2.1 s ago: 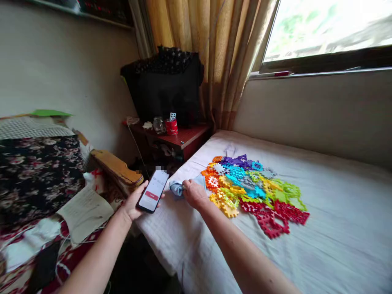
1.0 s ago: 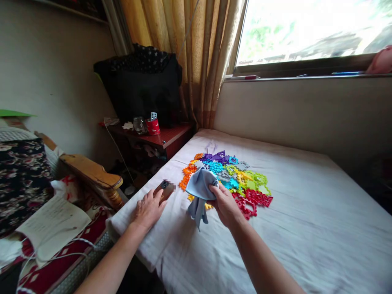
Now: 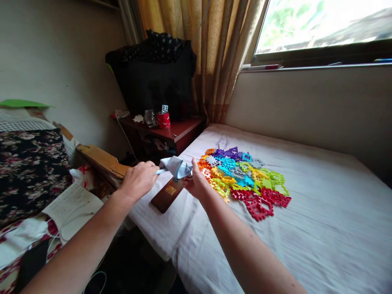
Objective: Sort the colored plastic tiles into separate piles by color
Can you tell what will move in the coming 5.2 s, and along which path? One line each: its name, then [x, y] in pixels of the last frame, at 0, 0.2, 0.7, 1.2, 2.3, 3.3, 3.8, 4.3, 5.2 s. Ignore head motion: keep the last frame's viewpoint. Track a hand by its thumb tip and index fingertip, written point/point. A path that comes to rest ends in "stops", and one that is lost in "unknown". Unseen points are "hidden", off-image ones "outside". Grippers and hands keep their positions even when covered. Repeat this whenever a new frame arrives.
light blue cloth: [176, 167] [167, 181] [179, 187] [180, 195] [172, 195] [176, 188] [178, 185] [178, 186] [179, 182]
left hand: [157, 175]/[160, 173] [163, 176]/[163, 179] [191, 203]/[190, 190] [195, 180]/[195, 177] [166, 177]/[165, 177] [180, 182]/[180, 177] [174, 197]/[171, 191] [170, 199]/[174, 194] [227, 164]/[224, 157]
right hand: [191, 158]/[186, 170] [195, 166]/[189, 177] [202, 181]/[196, 187] [214, 190]/[205, 191] [241, 221]/[232, 221] [282, 217]/[269, 214] [278, 218]/[267, 216] [276, 212]/[268, 209] [277, 192]/[279, 185]

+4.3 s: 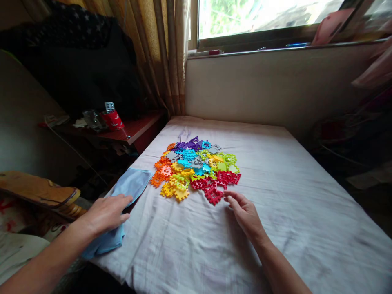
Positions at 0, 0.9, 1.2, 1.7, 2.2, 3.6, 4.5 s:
light blue cloth: [122, 200] [119, 197] [119, 197] [119, 197] [119, 197] [115, 217] [124, 194]
pile of colored plastic tiles: [195, 167] [199, 172] [199, 174] [212, 178] stops
left hand: [126, 214]/[132, 205] [185, 159]/[182, 152] [177, 148]/[174, 146] [205, 161]/[196, 154] [189, 184]/[185, 175] [122, 194]/[128, 189] [135, 209]/[133, 209]
right hand: [225, 195]/[221, 193] [230, 174]/[232, 166] [233, 161]/[232, 159] [237, 163]/[232, 163] [236, 176]/[240, 169] [151, 174]/[152, 173] [172, 189]/[166, 180]

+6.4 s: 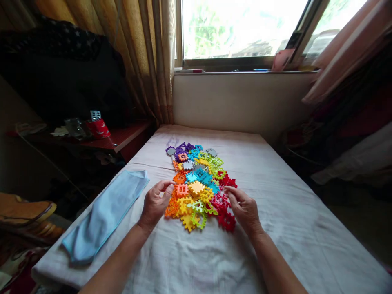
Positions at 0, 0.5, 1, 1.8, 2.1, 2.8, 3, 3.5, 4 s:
pile of colored plastic tiles: [197, 183] [197, 183] [197, 183] [197, 163] [194, 169] [200, 170] [196, 170] [195, 174] [201, 177]
right hand: [229, 193]/[223, 189] [234, 195]/[228, 190] [230, 196]/[224, 192] [214, 172]/[214, 165] [232, 164]/[233, 162] [230, 167]/[229, 163] [228, 167]/[228, 164] [231, 165]/[227, 165] [233, 165]/[229, 164]

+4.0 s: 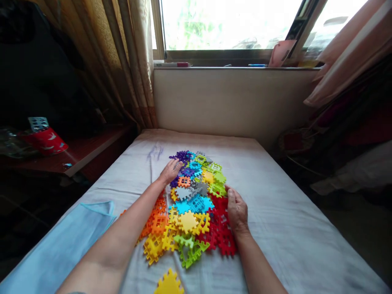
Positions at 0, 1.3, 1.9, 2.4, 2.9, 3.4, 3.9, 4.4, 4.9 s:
solid yellow square tile: [169, 285] [177, 236] [178, 239] [177, 243] stops
red plastic tile: hidden [236, 248] [259, 217] [262, 220] [265, 225] [265, 225] hidden hidden hidden
red plastic tile: hidden hidden hidden hidden hidden [225, 226] [259, 214] [257, 218] [261, 219]
left hand: [180, 164]/[178, 162] [186, 242]/[177, 215] [174, 233]/[173, 215] [171, 233]/[172, 217] [155, 225]/[157, 210] [152, 222]/[155, 209] [152, 221]/[155, 210] [153, 223]/[157, 212] [154, 224]/[159, 215]
right hand: [229, 191]/[224, 187] [233, 258]/[229, 237] [254, 217]/[261, 211] [259, 201]/[250, 195] [231, 227]/[230, 215] [224, 231]/[222, 214] [257, 217]/[266, 207] [250, 220]/[251, 209] [232, 225]/[227, 211]

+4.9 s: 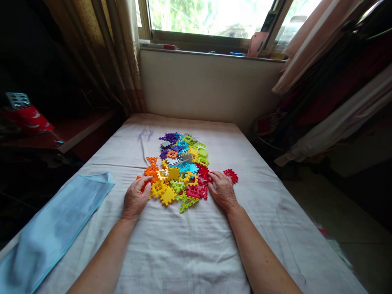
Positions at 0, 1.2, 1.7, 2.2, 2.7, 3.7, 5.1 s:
red plastic tile: [206, 176] [232, 175] [233, 176] [233, 176] [233, 176] hidden hidden
red plastic tile: hidden [196, 191] [196, 191] [194, 191] [196, 192] [234, 177] [234, 177]
right hand: [210, 182]/[207, 174] [236, 177]/[238, 172] [217, 184]/[212, 180] [198, 193]/[195, 189] [202, 195]/[201, 185] [214, 181]/[211, 179] [197, 195]/[196, 186]

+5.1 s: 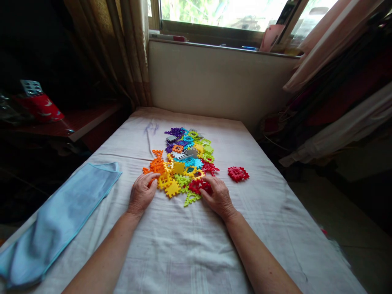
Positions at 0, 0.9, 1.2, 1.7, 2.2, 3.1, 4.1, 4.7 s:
red plastic tile: [198, 186] [238, 174] hidden hidden hidden hidden hidden hidden
red plastic tile: hidden [200, 186] [229, 172] [238, 173] hidden hidden hidden hidden
red plastic tile: hidden hidden [206, 185] [206, 185] [206, 185] [208, 188] [239, 174] hidden
left hand: [155, 180]/[160, 177] [155, 180]/[159, 177] [155, 180]/[159, 177] [169, 183]/[175, 175] [202, 180]/[202, 170] [178, 187]/[180, 175] [171, 182]/[174, 172] [170, 181]/[174, 174]
right hand: [201, 189]/[200, 180] [204, 191]/[204, 181] [226, 177]/[233, 169] [240, 176]/[246, 170] [229, 177]/[227, 172] [207, 193]/[206, 183] [241, 175]/[248, 177] [208, 181]/[207, 174]

